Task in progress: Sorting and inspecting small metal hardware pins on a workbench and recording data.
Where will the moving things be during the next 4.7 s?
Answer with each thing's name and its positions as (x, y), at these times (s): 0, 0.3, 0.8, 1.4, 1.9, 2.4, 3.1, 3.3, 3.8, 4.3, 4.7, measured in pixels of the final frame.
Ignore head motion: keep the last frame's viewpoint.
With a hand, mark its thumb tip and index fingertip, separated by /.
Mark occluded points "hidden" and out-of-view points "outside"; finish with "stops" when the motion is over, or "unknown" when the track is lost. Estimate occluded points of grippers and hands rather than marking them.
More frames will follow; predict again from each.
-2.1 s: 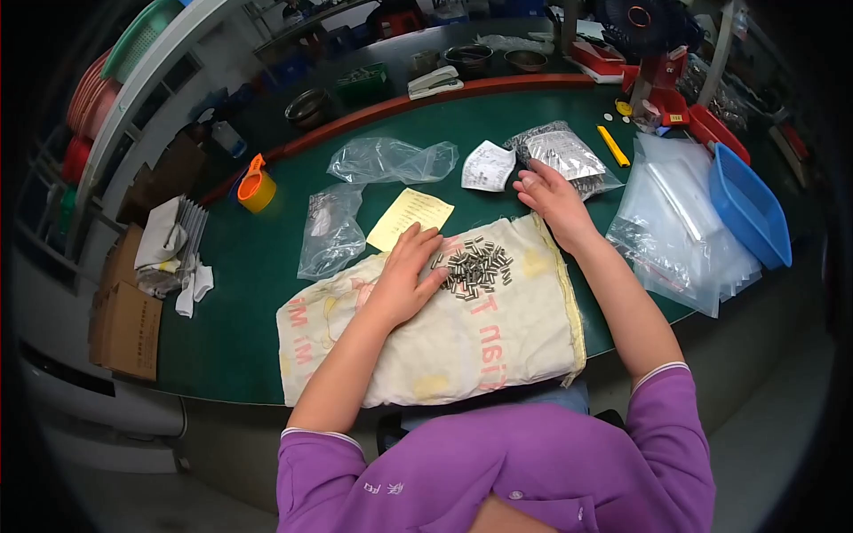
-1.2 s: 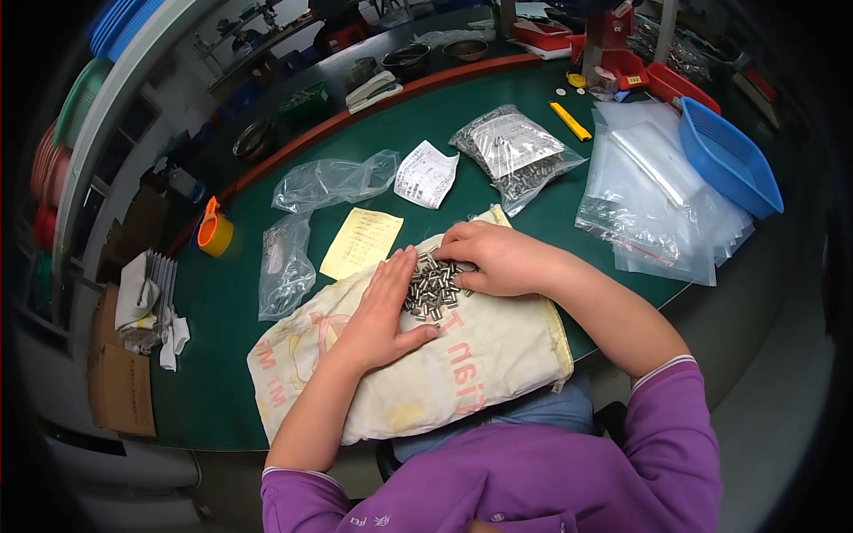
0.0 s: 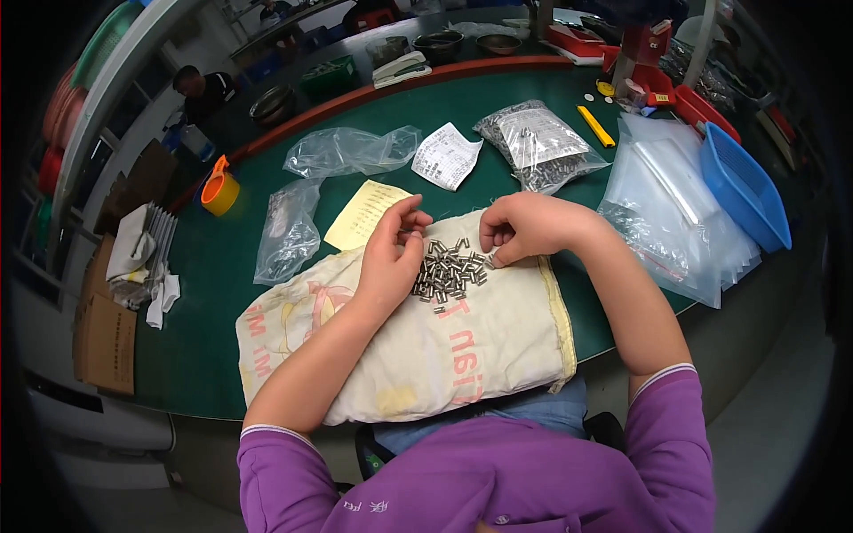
left hand: (418, 232)/(420, 197) (418, 240)/(422, 210) (430, 252)/(433, 217) (432, 256)/(438, 221) (430, 256)/(441, 221) (430, 258)/(447, 226) (433, 262)/(448, 222) (435, 263)/(448, 221) (442, 274)/(459, 229) (448, 292)/(475, 240) (447, 274)/(454, 223)
right hand: (503, 263)/(495, 249) (505, 260)/(496, 248) (490, 245)/(475, 239) (484, 249)/(477, 236) (481, 242)/(470, 230) (495, 241)/(480, 230) (492, 241)/(471, 227) (489, 236)/(470, 229) (502, 246)/(487, 237) (508, 254)/(493, 245) (490, 258)/(477, 241)

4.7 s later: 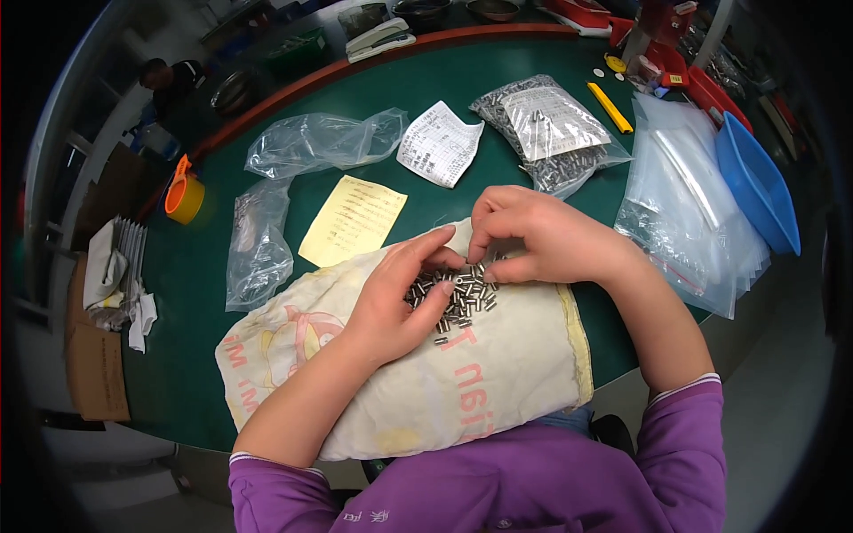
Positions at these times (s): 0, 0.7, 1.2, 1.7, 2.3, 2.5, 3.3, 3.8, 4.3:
small metal pin: hidden (454, 270) (453, 268) (450, 268) (447, 267) (440, 258) (426, 255) (424, 250) (378, 221)
left hand: (448, 294)/(456, 234) (447, 276)/(437, 227) (445, 275)/(439, 228) (442, 271)/(438, 233) (441, 268)/(440, 235) (434, 262)/(445, 244) (423, 256)/(429, 240) (419, 253)/(423, 236) (376, 225)/(375, 200)
right hand: (498, 275)/(484, 255) (467, 285)/(462, 260) (466, 284)/(459, 258) (463, 283)/(457, 256) (461, 276)/(457, 246) (463, 268)/(460, 233) (467, 257)/(459, 227) (563, 159)/(572, 130) (718, 301)/(713, 300)

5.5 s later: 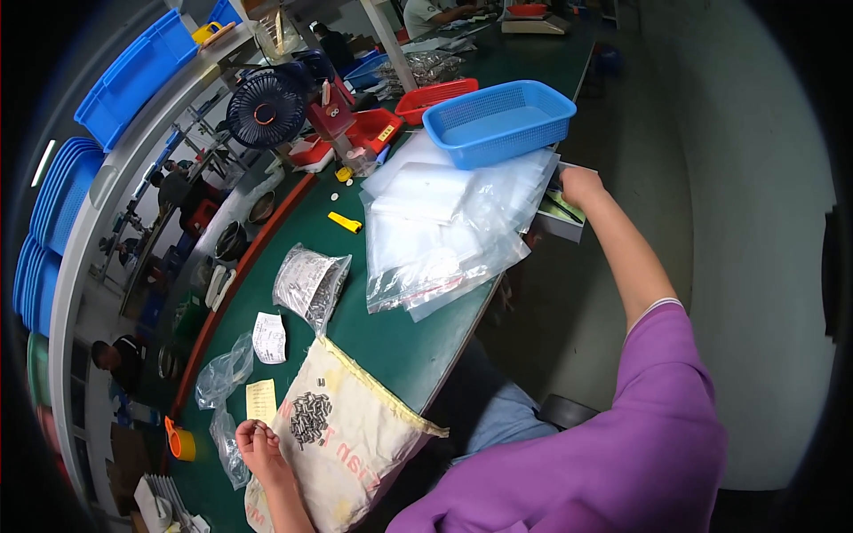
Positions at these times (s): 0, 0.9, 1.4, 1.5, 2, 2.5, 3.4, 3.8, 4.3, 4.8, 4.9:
small metal pin: hidden hidden (283, 494) (285, 492) (286, 484) (274, 444) (272, 432) (276, 434) stops
white utility knife: hidden hidden hidden hidden (596, 159) (492, 139) (293, 389) (291, 399) (289, 416) stops
left hand: (257, 427)/(250, 422) (256, 479)/(248, 469) (282, 499)/(275, 491) (285, 496)/(278, 489) (285, 488)/(280, 480) (273, 447)/(271, 437) (273, 438)/(269, 427) (278, 439)/(274, 429) stops
right hand: (573, 188)/(568, 187) (550, 181)/(548, 177) (554, 172)/(558, 162) (559, 172)/(563, 160) (612, 151)/(613, 149) (509, 161)/(487, 147) (301, 392)/(300, 390) (301, 402)/(286, 396) (309, 413)/(280, 411) (312, 417)/(286, 416) (312, 419)/(287, 416)

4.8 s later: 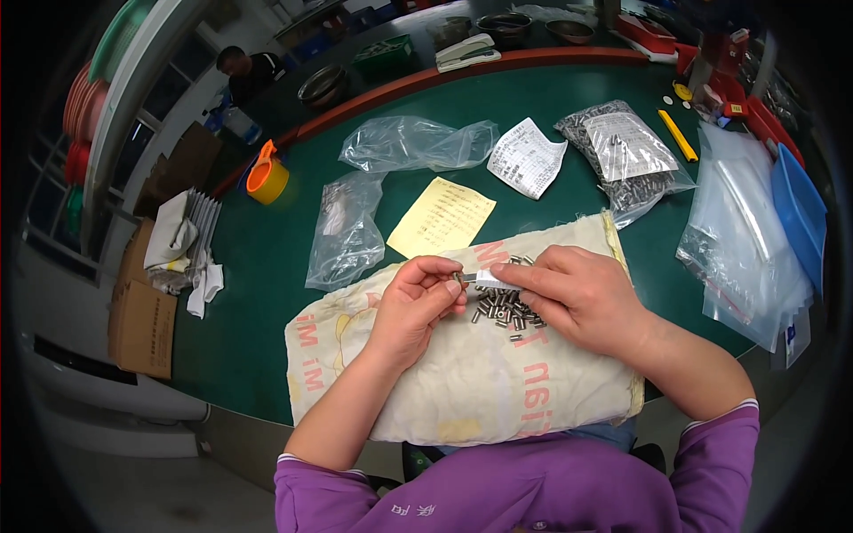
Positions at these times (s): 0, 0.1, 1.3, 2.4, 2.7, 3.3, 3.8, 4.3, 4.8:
white utility knife: (498, 280) (497, 280) (510, 274) (503, 275) (497, 274) (498, 259) (497, 273) stops
left hand: (454, 284)/(454, 266) (453, 284)/(454, 267) (452, 283)/(455, 271) (452, 278)/(452, 263) (453, 281)/(452, 266) (437, 271)/(448, 254) (440, 274)/(459, 257) (449, 276)/(455, 260) (451, 278)/(455, 272)
right hand: (534, 302)/(508, 274) (532, 303)/(509, 276) (553, 288)/(520, 269) (535, 294)/(513, 262) (533, 290)/(511, 263) (539, 280)/(516, 251) (529, 292)/(513, 267) (525, 290)/(508, 266) (535, 284)/(515, 259)

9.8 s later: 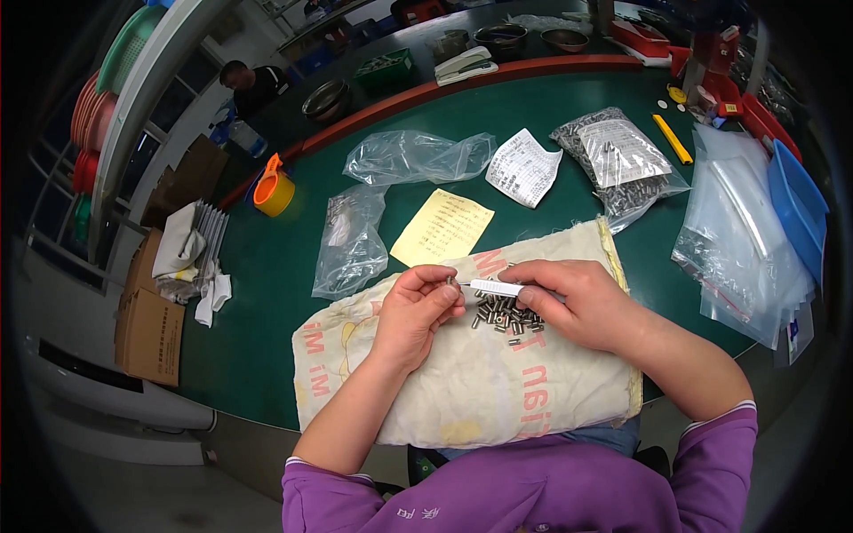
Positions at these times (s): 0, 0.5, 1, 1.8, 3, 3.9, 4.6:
small metal pin: (450, 280) (452, 283) (445, 301) hidden hidden hidden hidden
white utility knife: (501, 288) (500, 292) (481, 296) (512, 222) (732, 147) (766, 376) (597, 251)
blue plastic basket: (798, 213) (798, 213) (798, 213) (798, 213) (767, 165) stops
left hand: (449, 287)/(448, 271) (452, 290)/(448, 275) (447, 306)/(442, 292) (410, 260)/(409, 249) (413, 256)/(408, 248) (410, 259)/(405, 251) (434, 263)/(426, 255)
right hand: (526, 296)/(511, 279) (526, 296)/(506, 288) (529, 289)/(508, 268) (548, 242)/(536, 218) (742, 170)/(742, 152) (767, 371)/(774, 362) (607, 266)/(578, 244)

